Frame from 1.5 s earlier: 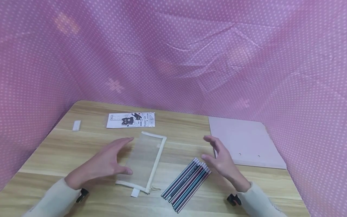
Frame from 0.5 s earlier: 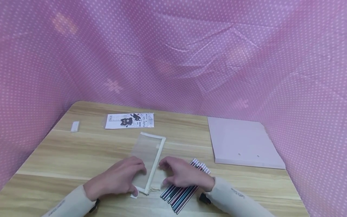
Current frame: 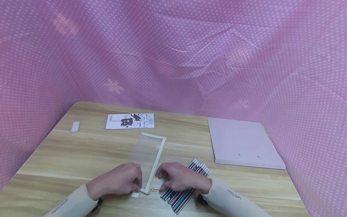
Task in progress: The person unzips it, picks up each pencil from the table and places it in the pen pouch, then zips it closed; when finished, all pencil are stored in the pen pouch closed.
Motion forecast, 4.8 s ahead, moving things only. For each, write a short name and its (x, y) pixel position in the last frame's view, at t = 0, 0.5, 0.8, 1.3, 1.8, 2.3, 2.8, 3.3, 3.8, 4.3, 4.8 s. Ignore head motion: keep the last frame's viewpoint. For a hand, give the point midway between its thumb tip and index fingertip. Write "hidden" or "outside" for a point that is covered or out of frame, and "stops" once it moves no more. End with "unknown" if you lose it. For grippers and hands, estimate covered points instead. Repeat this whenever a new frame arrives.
translucent mesh zipper pen pouch: (143, 163) (144, 155) (149, 148) (158, 141) (164, 136) (166, 138) (165, 138) (165, 138) (167, 140) (169, 141) (170, 143)
left hand: (138, 189) (143, 178) (146, 167) (152, 156) (161, 153) (160, 152) (160, 153) (160, 152) (160, 153) (160, 155) (162, 159)
right hand: (156, 182) (156, 178) (158, 166) (164, 152) (165, 149) (166, 147) (168, 144) (173, 139) (178, 135) (181, 133) (187, 129)

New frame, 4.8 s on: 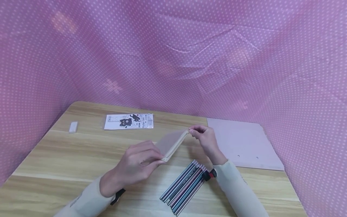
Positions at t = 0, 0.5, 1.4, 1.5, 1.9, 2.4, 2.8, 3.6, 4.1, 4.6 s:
translucent mesh zipper pen pouch: (170, 144) (173, 146) (172, 146) (172, 146) (169, 154) (161, 165) (162, 160) (159, 155) (156, 156) (156, 156)
left hand: (163, 161) (164, 165) (168, 170) (169, 172) (171, 156) (172, 150) (162, 147) (155, 139) stops
right hand: (187, 130) (193, 126) (181, 133) (181, 133) (181, 135) (172, 144) (174, 141) (176, 140) (175, 144) (174, 167)

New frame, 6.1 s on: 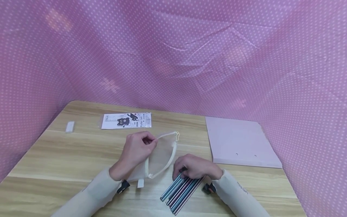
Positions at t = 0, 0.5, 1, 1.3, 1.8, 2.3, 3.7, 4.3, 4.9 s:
teal striped pencil: (178, 179) (179, 177) (178, 160) (180, 159) (176, 158) (170, 160) hidden hidden hidden
left hand: (155, 141) (154, 141) (154, 141) (154, 141) (158, 144) (163, 151) (161, 148) (157, 144) (157, 145)
right hand: (176, 176) (175, 177) (173, 158) (174, 155) (170, 150) (167, 149) (164, 152) (176, 145) (175, 172)

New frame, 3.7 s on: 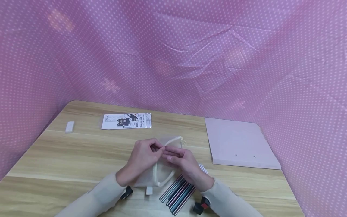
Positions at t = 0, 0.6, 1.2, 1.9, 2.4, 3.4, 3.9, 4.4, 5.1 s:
red striped pencil: (177, 180) (177, 180) (177, 180) (180, 179) (181, 178) (180, 161) (176, 163) (171, 157) (167, 159)
right hand: (164, 152) (176, 145) (175, 172) (176, 178) (175, 178) (174, 159) (169, 156) (167, 148) (164, 147)

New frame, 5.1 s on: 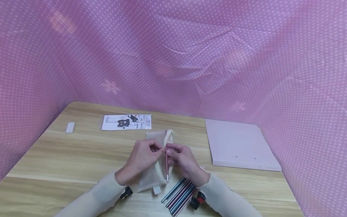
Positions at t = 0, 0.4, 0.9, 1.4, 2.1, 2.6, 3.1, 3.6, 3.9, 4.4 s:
teal striped pencil: (179, 183) (179, 183) (179, 183) (179, 183) (179, 183) (179, 183) (182, 182) (181, 172) (181, 161) (180, 163)
right hand: (164, 148) (162, 151) (161, 150) (166, 147) (177, 165) (180, 180) (180, 181) (175, 170) (177, 161) (174, 159)

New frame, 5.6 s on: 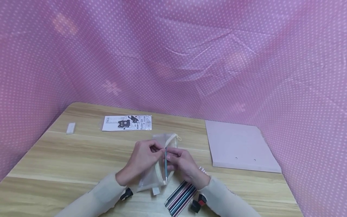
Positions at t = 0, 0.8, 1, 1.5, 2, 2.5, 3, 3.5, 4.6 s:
black pencil: (182, 184) (182, 184) (182, 184) (182, 184) (182, 184) (182, 184) (182, 184) (185, 183) (187, 167)
right hand: (163, 153) (163, 151) (165, 150) (171, 149) (180, 152) (178, 176) (180, 184) (181, 183) (180, 165)

